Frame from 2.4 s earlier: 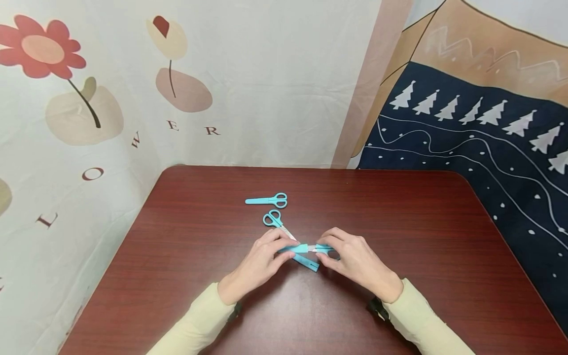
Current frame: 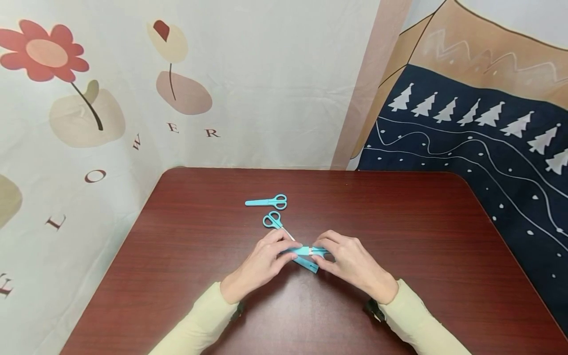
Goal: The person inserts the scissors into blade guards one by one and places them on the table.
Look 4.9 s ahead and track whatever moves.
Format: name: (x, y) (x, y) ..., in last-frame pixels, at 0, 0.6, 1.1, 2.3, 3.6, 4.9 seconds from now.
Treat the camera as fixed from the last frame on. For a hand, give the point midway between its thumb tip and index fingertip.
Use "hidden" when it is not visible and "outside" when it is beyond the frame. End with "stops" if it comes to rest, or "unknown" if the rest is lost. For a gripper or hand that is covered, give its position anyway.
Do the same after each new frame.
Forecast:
light blue scissors: (316, 251) (316, 251) (316, 251) (313, 251) (312, 251) (287, 223)
light blue blade guard: (297, 251) (298, 251) (298, 251) (298, 251) (297, 251) (268, 222)
left hand: (293, 253) (293, 253) (293, 253) (294, 253) (294, 253) (266, 225)
right hand: (306, 256) (307, 255) (306, 256) (303, 255) (302, 253) (311, 245)

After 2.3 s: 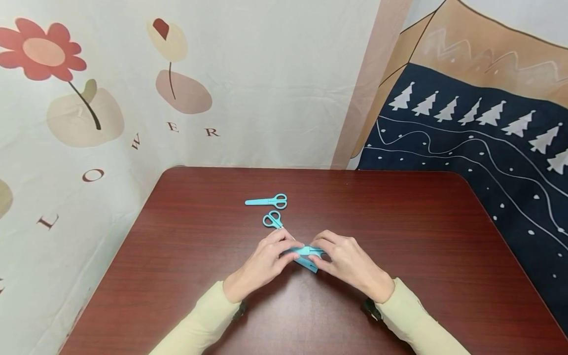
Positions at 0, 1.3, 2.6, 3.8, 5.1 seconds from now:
light blue scissors: (313, 251) (312, 251) (287, 223) (273, 184) (274, 190)
light blue blade guard: (298, 251) (298, 251) (268, 222) (259, 185) (260, 190)
left hand: (294, 253) (295, 253) (266, 225) (254, 186) (254, 187)
right hand: (303, 255) (302, 254) (311, 245) (321, 248) (319, 248)

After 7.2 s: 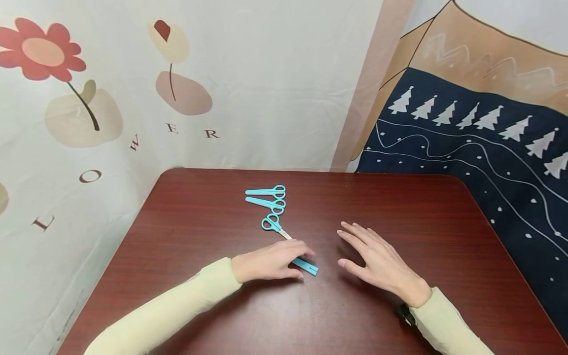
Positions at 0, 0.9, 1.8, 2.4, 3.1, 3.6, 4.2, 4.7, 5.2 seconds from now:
light blue scissors: (279, 229) (279, 229) (279, 229) (279, 229) (276, 241) (274, 239) (289, 242) stops
light blue blade guard: (304, 265) (303, 269) (276, 260) (242, 254) (231, 252) (230, 253) (238, 250) stops
left hand: (301, 269) (297, 273) (271, 263) (238, 256) (228, 255) (225, 257) (234, 253) stops

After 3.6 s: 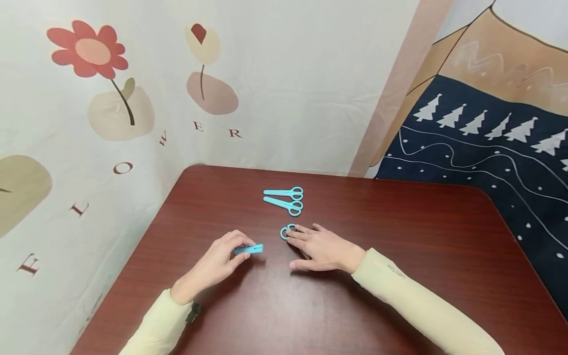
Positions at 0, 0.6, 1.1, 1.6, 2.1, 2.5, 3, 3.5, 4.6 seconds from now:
light blue scissors: (291, 239) (306, 243) (306, 243) (306, 244) (312, 244) (322, 241) (331, 240) (336, 243) (340, 247)
light blue blade guard: (249, 249) (256, 247) (256, 248) (256, 248) (258, 248) (263, 247) (272, 245) (280, 244) (293, 245)
left hand: (244, 252) (252, 250) (251, 251) (251, 251) (253, 251) (259, 250) (268, 249) (275, 247) (288, 247)
right hand: (281, 253) (305, 255) (300, 247) (299, 248) (306, 247) (315, 244) (323, 246) (327, 248) (331, 251)

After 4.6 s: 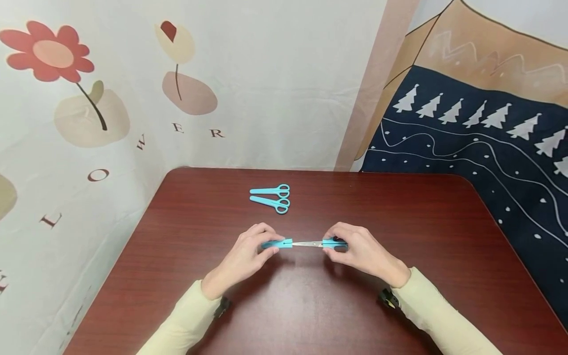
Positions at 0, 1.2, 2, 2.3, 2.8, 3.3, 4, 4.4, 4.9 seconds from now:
light blue blade guard: (279, 244) (288, 246) (293, 247) (294, 247) (296, 248) (298, 248) stops
left hand: (274, 246) (283, 249) (287, 251) (288, 250) (289, 251) (292, 250) stops

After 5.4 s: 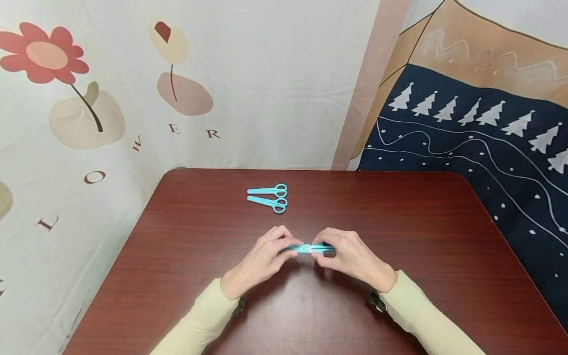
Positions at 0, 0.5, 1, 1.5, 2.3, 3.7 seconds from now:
light blue scissors: (317, 248) (316, 249) (316, 246) (314, 246) (305, 250) (272, 225)
light blue blade guard: (297, 248) (299, 250) (298, 247) (297, 246) (288, 247) (257, 223)
left hand: (292, 252) (295, 252) (292, 249) (292, 249) (285, 250) (253, 226)
right hand: (307, 252) (306, 253) (307, 250) (306, 249) (295, 251) (322, 239)

